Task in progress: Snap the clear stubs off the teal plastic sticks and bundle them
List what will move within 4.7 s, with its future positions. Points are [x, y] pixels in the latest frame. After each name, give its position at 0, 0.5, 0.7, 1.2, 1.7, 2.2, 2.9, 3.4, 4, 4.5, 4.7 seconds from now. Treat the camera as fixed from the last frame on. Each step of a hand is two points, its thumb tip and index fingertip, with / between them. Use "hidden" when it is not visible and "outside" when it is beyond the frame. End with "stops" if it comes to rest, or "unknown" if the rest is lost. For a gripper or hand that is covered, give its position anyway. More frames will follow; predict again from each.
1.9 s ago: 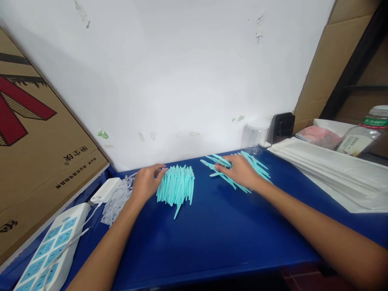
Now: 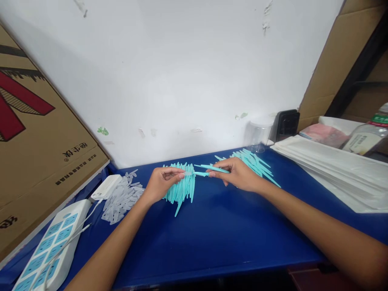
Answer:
teal plastic stick: [207, 175] [205, 179] [205, 184] hidden hidden hidden hidden hidden hidden hidden hidden
teal plastic stick: hidden hidden hidden hidden hidden hidden [212, 163] [206, 171] [204, 176] hidden hidden
teal plastic stick: hidden hidden hidden hidden hidden hidden [219, 161] [213, 166] [211, 171] [236, 153] [234, 151]
clear plastic cap: [187, 174] [192, 178] [196, 183] hidden hidden hidden hidden hidden hidden hidden hidden
clear plastic cap: hidden hidden hidden hidden hidden hidden [166, 165] [185, 170] [193, 175] hidden hidden
left hand: [184, 177]/[185, 174] [190, 181]/[190, 177] [194, 184]/[193, 181] [176, 167]/[175, 168] [138, 165]/[137, 161] [139, 173]/[141, 173] [166, 164]/[165, 161] [181, 171]/[179, 170] [190, 178]/[189, 177] [165, 171]/[163, 171] [143, 180]/[138, 182]
right hand: [210, 175]/[213, 180] [208, 179]/[208, 183] [205, 181]/[214, 190] [232, 158]/[231, 162] [234, 154]/[237, 157] [229, 159]/[228, 161] [216, 164]/[215, 170] [210, 171]/[211, 176] [208, 175]/[209, 182] [233, 154]/[233, 156] [244, 155]/[240, 155]

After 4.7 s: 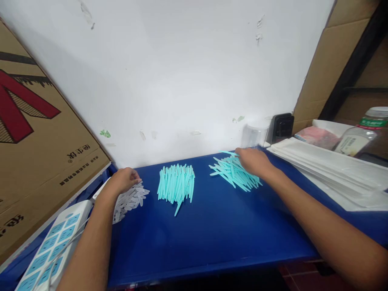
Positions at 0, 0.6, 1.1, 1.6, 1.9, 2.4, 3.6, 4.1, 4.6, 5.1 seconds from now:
teal plastic stick: [232, 153] [231, 150] [212, 163] [203, 176] [205, 178] [203, 182] hidden hidden hidden hidden
bunch of teal plastic sticks: hidden hidden hidden hidden hidden hidden [188, 184] [184, 185] [192, 176] [206, 158]
clear plastic cap: hidden hidden [172, 167] [184, 174] [187, 175] [194, 179] hidden hidden hidden hidden
left hand: [144, 180]/[139, 182] [153, 191]/[148, 190] [174, 169]/[173, 167] [182, 172]/[181, 170] [184, 174]/[182, 172] [191, 179]/[189, 175] [148, 180]/[139, 180] [147, 174]/[140, 176] stops
right hand: [241, 157]/[238, 157] [240, 155]/[236, 155] [214, 163]/[211, 172] [207, 178]/[210, 181] [206, 179]/[209, 182] [205, 184]/[210, 187] [214, 165]/[218, 172] [177, 186]/[190, 193] [187, 181]/[191, 180] [204, 164]/[208, 168]

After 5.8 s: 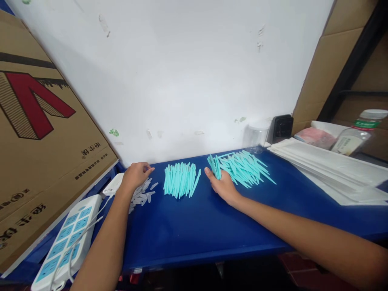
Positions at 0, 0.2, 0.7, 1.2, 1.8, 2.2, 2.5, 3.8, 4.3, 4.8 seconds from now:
clear plastic cap: hidden hidden hidden [179, 164] [191, 169] [193, 172] [198, 177] hidden hidden hidden
clear plastic cap: hidden hidden hidden hidden hidden hidden hidden [151, 178] [169, 174] [192, 171]
left hand: [155, 168]/[150, 172] [156, 175]/[150, 176] [165, 182]/[158, 182] [182, 166]/[181, 164] [189, 169]/[186, 169] [191, 173]/[189, 172] [197, 178]/[195, 179] [155, 195]/[152, 192] [174, 178]/[170, 178] [189, 174]/[190, 172]
right hand: [207, 170]/[214, 181] [205, 171]/[206, 177] [210, 167]/[216, 173] [211, 167]/[218, 178] [209, 173]/[213, 178] [209, 173]/[211, 174] [208, 177]/[212, 176] [210, 175]/[211, 178] [211, 173]/[208, 169] [210, 177]/[213, 181]

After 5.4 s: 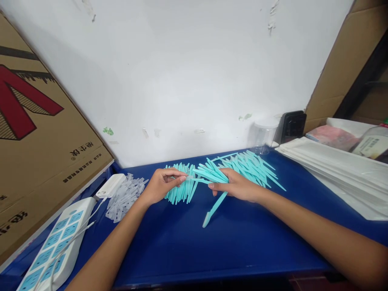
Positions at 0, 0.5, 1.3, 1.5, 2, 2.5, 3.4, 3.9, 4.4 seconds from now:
clear plastic cap: hidden hidden hidden hidden hidden hidden [151, 193] [163, 168] [186, 173]
left hand: [186, 179]/[188, 178] [185, 179]/[187, 179] [194, 182]/[196, 184] [196, 183]/[196, 189] [187, 178]/[187, 182] [171, 173]/[170, 176] [153, 197]/[148, 198] [164, 163]/[165, 164] [183, 172]/[183, 170]
right hand: [209, 187]/[212, 188] [209, 188]/[213, 189] [208, 190]/[211, 189] [207, 190]/[211, 192] [209, 179]/[214, 191] [211, 182]/[218, 192] [211, 176]/[217, 189] [211, 176]/[217, 190] [209, 178]/[216, 190]

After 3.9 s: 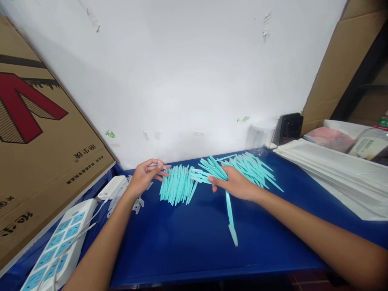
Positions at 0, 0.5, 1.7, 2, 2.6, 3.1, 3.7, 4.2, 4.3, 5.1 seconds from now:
clear plastic cap: [164, 169] [186, 174] [193, 183] hidden hidden hidden hidden hidden hidden hidden
clear plastic cap: hidden hidden hidden hidden hidden [183, 175] [192, 181] hidden hidden hidden
left hand: [164, 165]/[165, 166] [183, 173]/[183, 171] [192, 184]/[190, 186] [180, 179]/[179, 176] [159, 183]/[153, 183] [180, 173]/[180, 171] [191, 181]/[190, 181] [169, 174]/[168, 174] [156, 179]/[152, 179] [163, 178]/[164, 176]
right hand: [209, 177]/[215, 190] [208, 179]/[215, 191] [206, 187]/[213, 195] [208, 180]/[216, 191] [209, 181]/[214, 187] [208, 181]/[214, 188] [207, 185]/[210, 188] [208, 180]/[213, 187] stops

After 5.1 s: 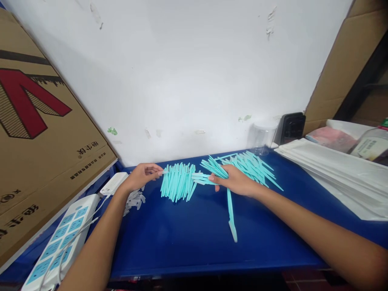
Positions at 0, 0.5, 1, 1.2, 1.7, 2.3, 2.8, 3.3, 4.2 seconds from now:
bunch of teal plastic sticks: [214, 171] [213, 171] [210, 176] [210, 177] [209, 182] [208, 183] [209, 181] [212, 178] [226, 156]
clear plastic cap: [165, 171] [180, 168] [190, 173] [190, 173] [193, 179] [196, 184] hidden hidden hidden
left hand: [164, 175]/[164, 173] [177, 170]/[176, 167] [185, 174]/[186, 171] [185, 173]/[186, 173] [189, 178]/[188, 180] [194, 184]/[192, 187] [201, 185]/[203, 194] [200, 183]/[195, 195] [184, 170]/[181, 181]
right hand: [209, 178]/[215, 183] [208, 180]/[215, 186] [205, 186]/[213, 195] [205, 188]/[212, 197] [205, 194]/[211, 200] [205, 196]/[213, 203] [205, 192]/[213, 199] [209, 188]/[217, 189] [217, 166]/[219, 164]

